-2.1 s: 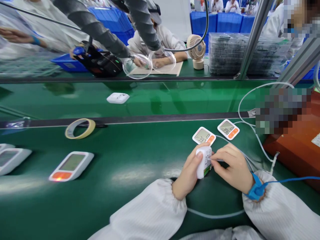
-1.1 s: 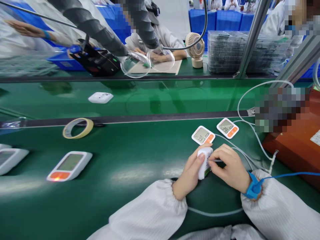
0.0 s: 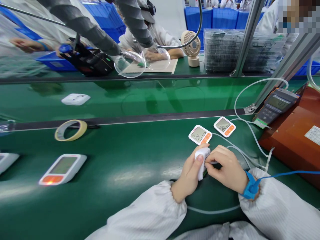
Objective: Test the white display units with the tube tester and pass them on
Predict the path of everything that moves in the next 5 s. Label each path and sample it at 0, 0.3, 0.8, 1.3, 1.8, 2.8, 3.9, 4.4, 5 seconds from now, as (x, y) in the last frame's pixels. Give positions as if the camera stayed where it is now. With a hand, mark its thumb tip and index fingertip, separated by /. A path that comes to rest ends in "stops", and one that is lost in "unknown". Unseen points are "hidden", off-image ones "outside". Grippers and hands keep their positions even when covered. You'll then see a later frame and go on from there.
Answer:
white display unit with orange buttons: (202, 162) (202, 162) (196, 157) (208, 151) stops
left hand: (201, 154)/(208, 147) (203, 152)/(209, 146) (196, 153)/(197, 136) (210, 162)/(203, 134) (211, 162)/(206, 138) stops
right hand: (208, 161)/(208, 169) (209, 160)/(208, 166) (209, 159)/(210, 151) (212, 152)/(211, 135) stops

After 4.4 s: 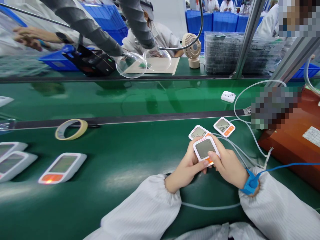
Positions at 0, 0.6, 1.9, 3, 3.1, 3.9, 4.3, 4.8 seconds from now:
white display unit with orange buttons: (206, 151) (206, 150) (206, 150) (212, 156) (209, 156) (204, 160) stops
white display unit with orange buttons: (62, 168) (62, 168) (62, 168) (62, 168) (62, 168) (62, 168) (97, 151) (190, 169)
translucent air tube: (210, 207) (210, 207) (210, 207) (210, 207) (210, 207) (181, 211) (194, 208) (220, 203)
left hand: (212, 160)/(204, 138) (211, 160)/(204, 138) (211, 159)/(202, 138) (200, 148)/(198, 132) (198, 144)/(194, 129) (138, 143)/(132, 134) (112, 146)/(89, 143) (193, 183)/(197, 147)
right hand: (210, 152)/(209, 135) (211, 152)/(209, 135) (210, 152)/(209, 134) (218, 151)/(216, 145) (216, 151)/(215, 146) (192, 209)/(193, 212) (206, 184)/(183, 182) (211, 163)/(208, 166)

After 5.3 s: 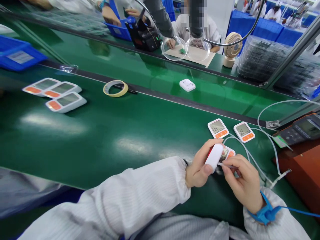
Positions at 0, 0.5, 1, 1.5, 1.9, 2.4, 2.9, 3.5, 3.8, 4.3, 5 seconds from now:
white display unit with orange buttons: (214, 157) (213, 156) (213, 157) (214, 158) (214, 157) (214, 157) (215, 157) (218, 159) (223, 160) (221, 152) (226, 151)
translucent air tube: (222, 165) (222, 165) (221, 167) (221, 168) (220, 168) (219, 168) (224, 176) (230, 187) (234, 195) (230, 190) (230, 190)
left hand: (209, 169)/(221, 142) (207, 168)/(220, 142) (208, 171)/(222, 142) (211, 172)/(224, 146) (209, 172)/(223, 145) (210, 170)/(223, 142) (210, 170)/(223, 142) (219, 174)/(228, 145) (222, 177)/(229, 137) (219, 146)/(223, 133) (227, 164)/(226, 133)
right hand: (225, 166)/(222, 167) (223, 167)/(221, 170) (222, 168)/(221, 172) (221, 168)/(220, 172) (221, 169)/(219, 173) (221, 168)/(219, 173) (221, 168)/(218, 173) (221, 169)/(221, 177) (230, 163)/(229, 167) (222, 164)/(229, 140) (232, 156)/(232, 140)

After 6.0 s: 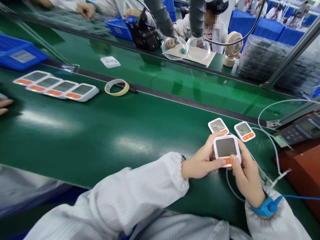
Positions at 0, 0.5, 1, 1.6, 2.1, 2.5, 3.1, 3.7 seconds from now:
white display unit with orange buttons: (226, 150) (226, 151) (226, 151) (226, 151) (226, 150) (226, 150) (228, 153) (266, 152)
left hand: (228, 162)/(227, 133) (228, 163)/(227, 134) (229, 163)/(228, 134) (228, 163)/(226, 133) (228, 163)/(226, 134) (227, 164)/(227, 134) (226, 164)/(229, 137) (206, 111)/(207, 108)
right hand: (232, 156)/(232, 139) (232, 157)/(233, 140) (232, 157)/(233, 140) (232, 157)/(233, 140) (232, 157)/(232, 140) (232, 157)/(231, 139) (231, 156)/(232, 140) (268, 156)/(271, 144)

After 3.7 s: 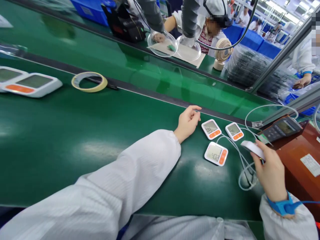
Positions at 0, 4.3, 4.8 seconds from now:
white display unit with orange buttons: (253, 149) (236, 160) (236, 160)
left hand: (200, 113)/(200, 110) (199, 121)/(198, 122) (212, 135)/(206, 119)

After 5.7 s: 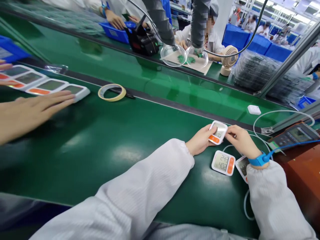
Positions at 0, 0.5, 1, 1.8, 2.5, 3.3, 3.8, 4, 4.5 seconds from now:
white display unit with orange buttons: (223, 163) (223, 163) (222, 166) (220, 138) (194, 114) (198, 120) stops
white display unit with orange buttons: (242, 167) (242, 167) (242, 167) (242, 167) (241, 170) (228, 157) (220, 155) (214, 144) (215, 150)
white display unit with orange buttons: (218, 133) (216, 130) (209, 125) (207, 127) stops
translucent air tube: (229, 147) (229, 147) (231, 143) (233, 137) (225, 137) stops
translucent air tube: (245, 208) (245, 208) (245, 208) (245, 208) (245, 208) (245, 208) (245, 208) (231, 173) (223, 188)
left hand: (219, 126)/(220, 128) (219, 133)/(218, 126) (210, 129)/(209, 122) (223, 138)/(225, 130) (196, 120)/(195, 110) (183, 111)/(186, 114) (223, 157)/(219, 148) (218, 147)/(213, 147) (221, 155)/(218, 150)
right hand: (225, 134)/(222, 135) (230, 137)/(227, 135) (213, 166)/(214, 155) (227, 140)/(228, 146) (236, 169)/(235, 153) (228, 153)/(225, 145) (219, 148)/(218, 139) (224, 140)/(219, 147) (220, 153)/(222, 156)

